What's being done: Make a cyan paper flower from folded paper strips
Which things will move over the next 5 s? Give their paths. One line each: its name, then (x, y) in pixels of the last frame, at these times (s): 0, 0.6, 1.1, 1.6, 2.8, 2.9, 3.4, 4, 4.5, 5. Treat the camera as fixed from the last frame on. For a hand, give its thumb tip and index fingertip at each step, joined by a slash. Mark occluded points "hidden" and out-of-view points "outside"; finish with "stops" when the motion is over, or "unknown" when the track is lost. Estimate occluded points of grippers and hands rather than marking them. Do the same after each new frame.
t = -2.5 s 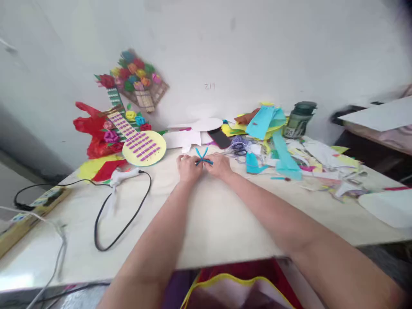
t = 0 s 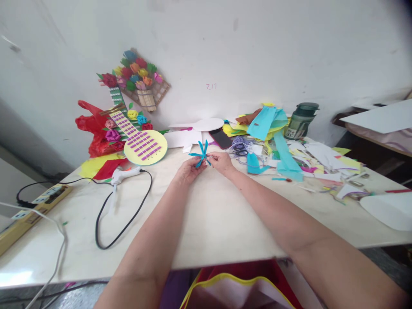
left hand: (200, 160)/(201, 158) (204, 158)/(202, 160) (203, 160)/(200, 163) (205, 162)/(201, 163) (205, 163)/(202, 165) stops

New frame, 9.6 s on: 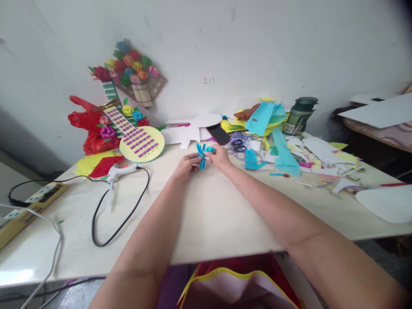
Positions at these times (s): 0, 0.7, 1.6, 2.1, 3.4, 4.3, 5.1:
left hand: (204, 158)/(205, 156) (201, 157)/(202, 155) (206, 161)/(208, 159) (206, 164)/(210, 163) (201, 155)/(205, 155) (200, 153)/(199, 152) (203, 153)/(199, 154)

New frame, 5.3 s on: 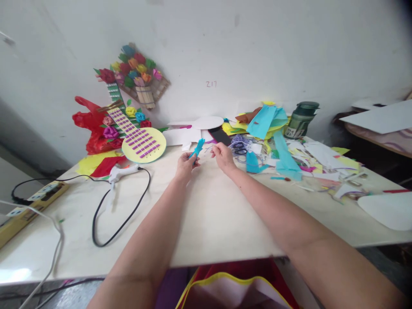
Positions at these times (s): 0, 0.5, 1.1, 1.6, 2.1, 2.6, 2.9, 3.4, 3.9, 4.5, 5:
cyan folded paper flower: (197, 150) (196, 148) (205, 150) (207, 153) (207, 153) (206, 155) (205, 156) (204, 156) (208, 155) (204, 153) (204, 154)
short white string: (208, 151) (225, 136) stops
left hand: (199, 153)/(195, 155) (196, 155)/(196, 155) (206, 155)/(202, 156) (212, 162)/(206, 151) (208, 159)/(208, 155) (201, 156)/(204, 155) stops
right hand: (214, 146)/(212, 151) (211, 152)/(212, 157) (205, 152)/(207, 154) (207, 152)/(212, 155) (206, 153)/(210, 156) (206, 154)/(207, 154) (204, 156)/(207, 156) (204, 153)/(208, 157) (207, 152)/(213, 157) (245, 153)/(242, 151) (241, 155)/(240, 156)

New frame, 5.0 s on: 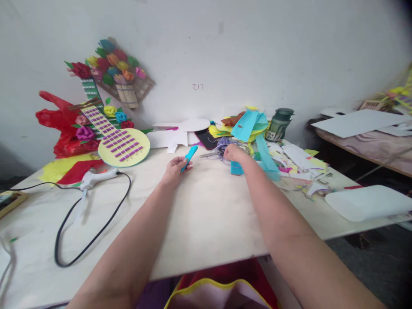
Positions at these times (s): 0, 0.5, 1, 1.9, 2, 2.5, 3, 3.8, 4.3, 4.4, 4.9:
cyan folded paper flower: (189, 157) (189, 157) (188, 156) (186, 155) (188, 156) (180, 154) (189, 157) (197, 166) (199, 166) (195, 161) (186, 154)
thin white string: hidden hidden (220, 141) (194, 160) (193, 161) (196, 160) (194, 160) (198, 161) (196, 170) (194, 166) (190, 159)
left hand: (189, 160)/(187, 161) (189, 160)/(187, 161) (188, 159)/(186, 160) (187, 158)/(186, 160) (188, 159)/(188, 160) (180, 157)/(180, 157) (188, 161)/(189, 161) (196, 169)/(193, 168) (196, 168)/(196, 168) (192, 164)/(193, 164) (185, 158)/(185, 157)
right hand: (227, 158)/(225, 158) (229, 159)/(226, 159) (221, 132)/(223, 133) (196, 162)/(194, 157) (194, 162)/(193, 159) (203, 156)/(205, 158) (196, 158)/(197, 160) (199, 159)/(200, 160) (201, 162)/(204, 164) (200, 159)/(203, 162) (192, 160)/(196, 162)

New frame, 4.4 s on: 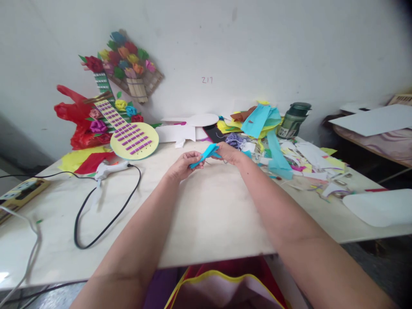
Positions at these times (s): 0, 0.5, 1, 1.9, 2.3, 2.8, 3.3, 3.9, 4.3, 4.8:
cyan folded paper flower: (204, 156) (194, 149) (197, 151) (209, 170) (198, 150) (198, 151) (200, 152) (198, 153) stops
thin white string: (202, 161) (198, 154) (197, 158) (206, 165) (203, 156) (198, 153) (201, 152) (200, 153) stops
left hand: (201, 159)/(201, 159) (193, 153)/(193, 152) (197, 154)/(194, 155) (207, 172)/(206, 170) (196, 155)/(197, 154) (195, 154)/(195, 154) (199, 159)/(197, 157) (199, 151)/(193, 159) (197, 155)/(193, 159) (201, 158)/(197, 162)
right hand: (208, 154)/(211, 157) (201, 155)/(204, 157) (201, 156)/(203, 160) (206, 162)/(210, 162) (203, 152)/(203, 154) (199, 152)/(205, 158) (202, 153)/(210, 156) (200, 153)/(204, 157) (201, 154)/(208, 157) (202, 156)/(210, 161)

